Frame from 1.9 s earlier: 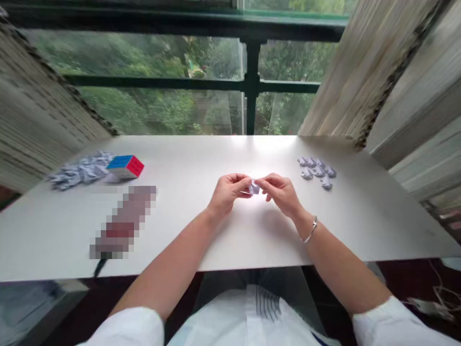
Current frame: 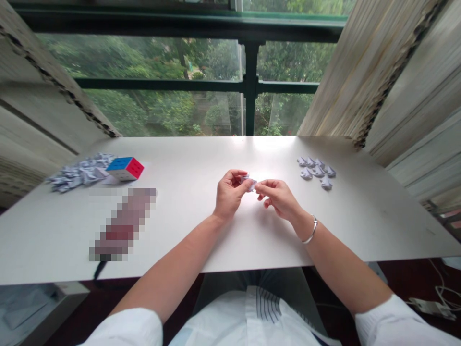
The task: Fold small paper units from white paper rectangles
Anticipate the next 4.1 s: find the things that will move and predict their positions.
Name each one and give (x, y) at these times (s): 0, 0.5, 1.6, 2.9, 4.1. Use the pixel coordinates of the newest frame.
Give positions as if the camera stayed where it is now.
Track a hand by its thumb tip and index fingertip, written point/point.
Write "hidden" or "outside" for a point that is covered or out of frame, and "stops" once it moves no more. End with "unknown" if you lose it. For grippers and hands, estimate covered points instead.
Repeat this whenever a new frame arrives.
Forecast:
left hand: (254, 181)/(246, 175) (255, 181)/(246, 176) (255, 182)/(247, 179) (256, 182)/(246, 179) (243, 172)/(246, 176)
right hand: (254, 187)/(256, 191) (254, 188)/(254, 190) (255, 187)/(257, 191) (257, 181)/(260, 186) (253, 189)/(255, 180)

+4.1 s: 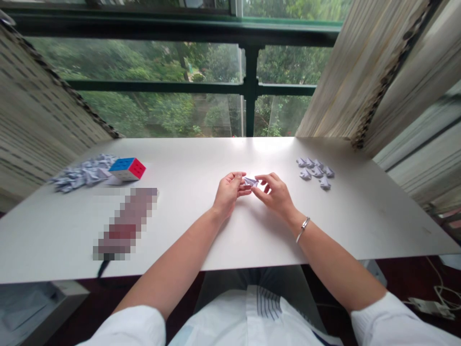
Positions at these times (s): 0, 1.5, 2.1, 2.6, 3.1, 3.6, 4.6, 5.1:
left hand: (243, 172)/(246, 176) (252, 182)/(249, 181) (254, 182)/(252, 180) (254, 184)/(252, 182) (252, 184)/(250, 183) (251, 185)/(245, 181) (253, 183)/(248, 179) (250, 181)/(248, 178)

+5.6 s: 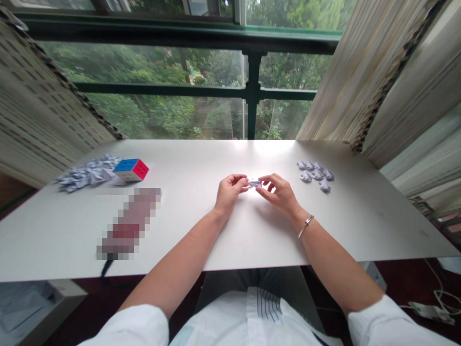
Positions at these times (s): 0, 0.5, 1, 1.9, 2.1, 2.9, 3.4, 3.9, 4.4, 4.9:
small folded white paper unit: (255, 184) (295, 174) stops
white paper rectangle: hidden hidden hidden hidden hidden hidden (114, 174) (191, 176) (267, 178) (258, 189)
left hand: (249, 179)/(247, 178) (248, 183)/(247, 181) (248, 184)/(248, 182) (131, 180)/(114, 175) unknown
right hand: (258, 189)/(259, 181) (290, 173)/(297, 172) (285, 175)/(290, 179) (279, 178)/(282, 181) (279, 179)/(282, 181) (280, 179)/(281, 181) (280, 179)/(281, 181) (275, 178)/(274, 180) (268, 179)/(267, 178) (266, 191)/(261, 185)

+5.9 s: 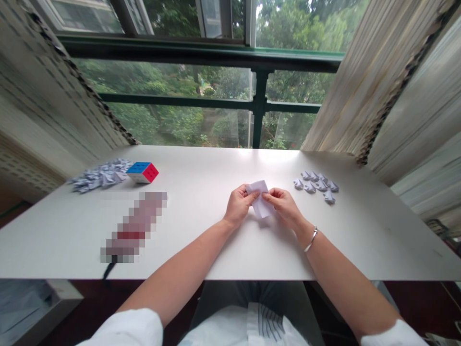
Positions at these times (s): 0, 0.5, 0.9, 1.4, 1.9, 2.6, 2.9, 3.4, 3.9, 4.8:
white paper rectangle: (260, 199) (259, 203) (258, 202) (259, 205) (258, 205) (258, 204) (258, 203) (265, 194) (265, 188) (261, 191)
right hand: (263, 194)/(267, 199) (262, 193)/(265, 198) (264, 192)/(266, 198) (267, 190)/(268, 193) (266, 190)/(268, 193) (264, 192)/(265, 197) (261, 194)/(264, 200) (268, 187)/(269, 194) (270, 186)/(269, 192) (263, 192)/(264, 200)

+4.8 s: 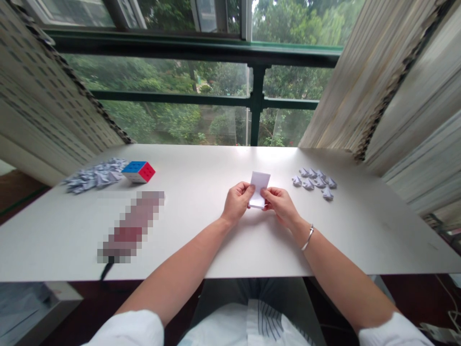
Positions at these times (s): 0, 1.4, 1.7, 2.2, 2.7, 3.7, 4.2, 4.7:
left hand: (257, 186)/(255, 191) (257, 188)/(256, 191) (254, 189)/(256, 190) (258, 193)/(256, 187) (257, 187)/(253, 183) (266, 197)/(262, 194) (268, 201)/(263, 194) (263, 197)/(257, 186)
right hand: (261, 190)/(262, 198) (264, 190)/(263, 187) (267, 193)/(265, 191) (266, 188)/(263, 186) (266, 186)/(265, 187) (267, 186)/(266, 190) (265, 188)/(263, 191) (269, 183)/(268, 187)

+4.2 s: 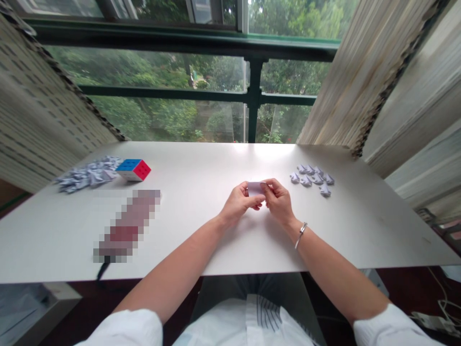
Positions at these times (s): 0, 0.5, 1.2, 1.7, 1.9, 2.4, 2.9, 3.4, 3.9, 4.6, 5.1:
white paper rectangle: (256, 189) (259, 185) (256, 193) (248, 187) (248, 187) (251, 184) (251, 185) (258, 189) (255, 190) (245, 182) (249, 186)
left hand: (265, 199)/(260, 191) (260, 195)/(254, 184) (258, 187)/(254, 188) (249, 182)/(248, 177) (248, 179)/(251, 176) (257, 186)/(252, 176) (261, 193)/(253, 174) (259, 191)/(257, 185) (257, 187)/(254, 184) (249, 181)/(247, 178) (252, 184)/(250, 175)
right hand: (262, 185)/(260, 189) (266, 181)/(266, 185) (261, 185)/(257, 184) (256, 193)/(254, 186) (258, 192)/(255, 187) (264, 186)/(259, 185) (265, 185)/(260, 185) (267, 181)/(265, 188) (261, 186)/(263, 184) (252, 200)/(249, 194) (261, 187)/(264, 186)

